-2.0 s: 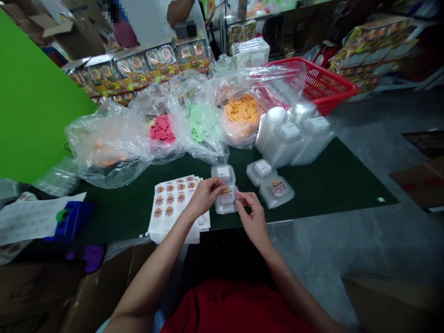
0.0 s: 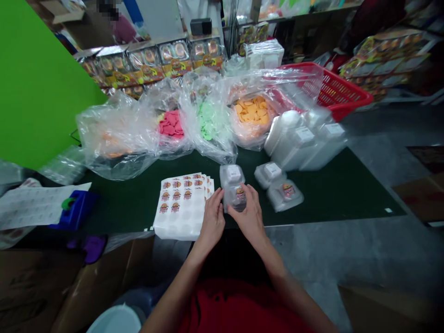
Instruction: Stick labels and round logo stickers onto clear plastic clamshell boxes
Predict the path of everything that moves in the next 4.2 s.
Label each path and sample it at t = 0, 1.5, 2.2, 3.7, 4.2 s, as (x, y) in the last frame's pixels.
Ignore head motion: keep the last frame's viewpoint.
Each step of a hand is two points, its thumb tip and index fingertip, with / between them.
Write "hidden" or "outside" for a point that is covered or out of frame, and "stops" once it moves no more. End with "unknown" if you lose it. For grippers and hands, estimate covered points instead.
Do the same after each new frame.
clear plastic clamshell box: (234, 187) (278, 187) stops
white sheet of logo stickers: (180, 214) (181, 221) (184, 224) (178, 217) (178, 217)
round burger logo sticker: (239, 192) (288, 191) stops
round burger logo sticker: (187, 195) hidden hidden (182, 197) (208, 211)
left hand: (221, 205)/(225, 191) (179, 216)/(183, 202) (187, 218)/(190, 208) (178, 205)/(181, 202) (204, 205)/(206, 203)
right hand: (231, 204)/(240, 184) (235, 230)/(233, 229) (193, 213)/(193, 211) (191, 202)/(191, 199) (207, 213)/(205, 214)

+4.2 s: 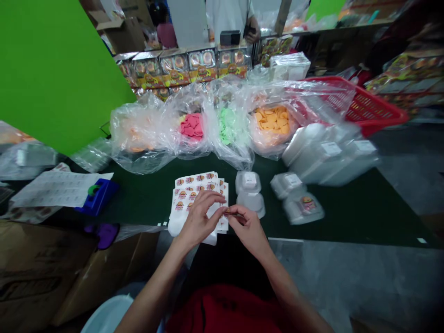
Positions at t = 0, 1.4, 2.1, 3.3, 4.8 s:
clear plastic clamshell box: (250, 193) (250, 193) (249, 192) (297, 198) (297, 198)
white sheet of logo stickers: (191, 218) (191, 218) (191, 218) (200, 217) (208, 226)
round burger logo sticker: (228, 213) (256, 198) (253, 200) hidden (309, 203)
left hand: (224, 207)/(226, 204) (259, 192)/(254, 197) (235, 195)/(229, 186) (194, 203)/(196, 199) (200, 225)/(200, 217)
right hand: (226, 215)/(224, 215) (271, 210)/(264, 200) (241, 206)/(257, 185) (292, 213)/(292, 201) (210, 233)/(215, 228)

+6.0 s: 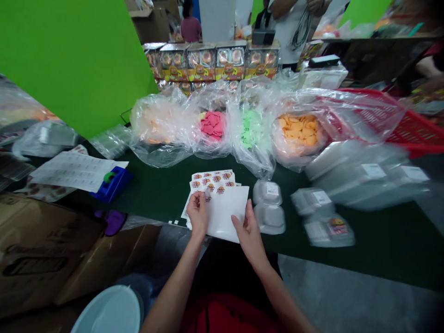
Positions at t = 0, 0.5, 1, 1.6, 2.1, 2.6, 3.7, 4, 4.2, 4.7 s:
clear plastic clamshell box: (268, 206) (268, 206) (268, 206) (268, 206) (268, 206) (268, 202) (322, 213) stops
white sheet of logo stickers: (223, 212) (219, 203) (219, 203) (219, 203) (219, 203) (219, 203) (219, 203) (220, 208) (225, 216) (219, 219)
round burger logo sticker: (207, 197) (243, 220) (271, 225) (287, 211) (279, 210) (275, 210) (325, 222) (340, 225) stops
left hand: (204, 192)/(205, 195) (240, 233)/(243, 229) (266, 215)/(267, 218) (291, 204)/(283, 209) (280, 205)/(277, 208) (251, 204)/(246, 195) (235, 208)/(236, 206) (209, 214)/(208, 199) (213, 232)/(214, 214) (193, 240)/(198, 229)
right hand: (233, 215)/(240, 199) (245, 223)/(239, 221) (279, 235)/(269, 219) (314, 236)/(304, 228) (287, 224)/(277, 212) (262, 215)/(281, 195) (330, 229)/(339, 208) (246, 249)/(242, 240) (243, 240)/(239, 236) (236, 203)/(235, 196)

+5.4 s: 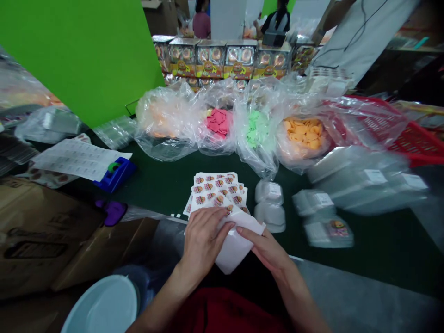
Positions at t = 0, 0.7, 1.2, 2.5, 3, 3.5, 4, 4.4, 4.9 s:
clear plastic clamshell box: (270, 205) (270, 205) (270, 205) (270, 205) (270, 205) (270, 205) (272, 202) (330, 210) (323, 217)
white sheet of logo stickers: (232, 236) (224, 230) (219, 194) (217, 194) (217, 194) (217, 194) (217, 194) (217, 194) (223, 195)
round burger logo sticker: hidden (212, 205) (208, 188) (288, 210) (284, 209) (279, 208) (287, 211) (352, 228) (345, 227)
left hand: (229, 223)/(229, 212) (207, 202)/(210, 205) (209, 193)/(210, 189) (294, 203)/(282, 206) (287, 203)/(279, 207) (275, 199)/(273, 188) (248, 205)/(243, 200) (248, 207)/(243, 204) (218, 200)/(218, 192)
right hand: (237, 226)/(231, 223) (233, 221)/(233, 215) (236, 185)/(236, 178) (327, 233)/(318, 226) (310, 225)/(302, 219) (289, 221)/(279, 213) (271, 216)/(290, 196) (323, 232)/(341, 208) (330, 230)/(339, 210)

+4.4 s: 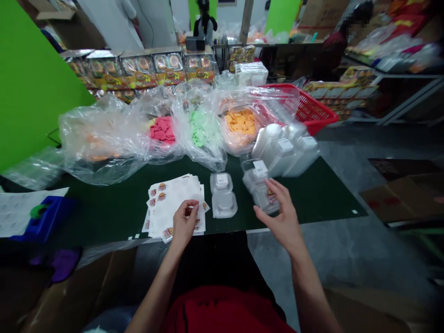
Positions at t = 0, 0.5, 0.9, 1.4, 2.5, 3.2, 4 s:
white sheet of logo stickers: (173, 203) (180, 202) (180, 213) (214, 235) (214, 262) (218, 258) (221, 258)
round burger logo sticker: (153, 202) hidden hidden hidden (196, 257) (198, 253) (200, 253)
left hand: (199, 205)/(198, 204) (172, 209)/(173, 201) (169, 224)/(171, 213) (183, 265)/(190, 248) (195, 256)/(183, 243) (199, 266)/(200, 256) (200, 264)/(204, 259)
right hand: (255, 206)/(262, 182) (259, 202)/(263, 184) (184, 240)/(183, 243) (221, 243)/(216, 225) (220, 277)/(219, 253) (211, 268)/(210, 249) (213, 268)/(213, 249)

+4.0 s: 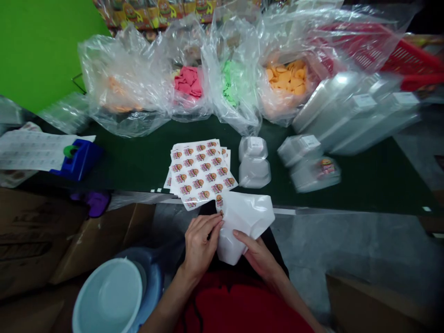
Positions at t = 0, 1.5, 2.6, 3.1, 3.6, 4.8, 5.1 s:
white sheet of logo stickers: (243, 224) (235, 211) (239, 212) stops
round burger logo sticker: (220, 215) (198, 198) (248, 216) (264, 157) (264, 160) (258, 164) (267, 161)
left hand: (221, 225)/(226, 221) (192, 203)/(195, 197) (243, 213)/(244, 204) (265, 150)/(259, 156) (268, 154)/(261, 159) (226, 169)/(224, 167) (222, 177)/(221, 176)
right hand: (235, 231)/(234, 214) (229, 222)/(230, 216) (251, 216)/(250, 221) (296, 193)/(287, 188) (290, 193)/(281, 190) (244, 171)/(264, 144) (248, 169)/(266, 144)

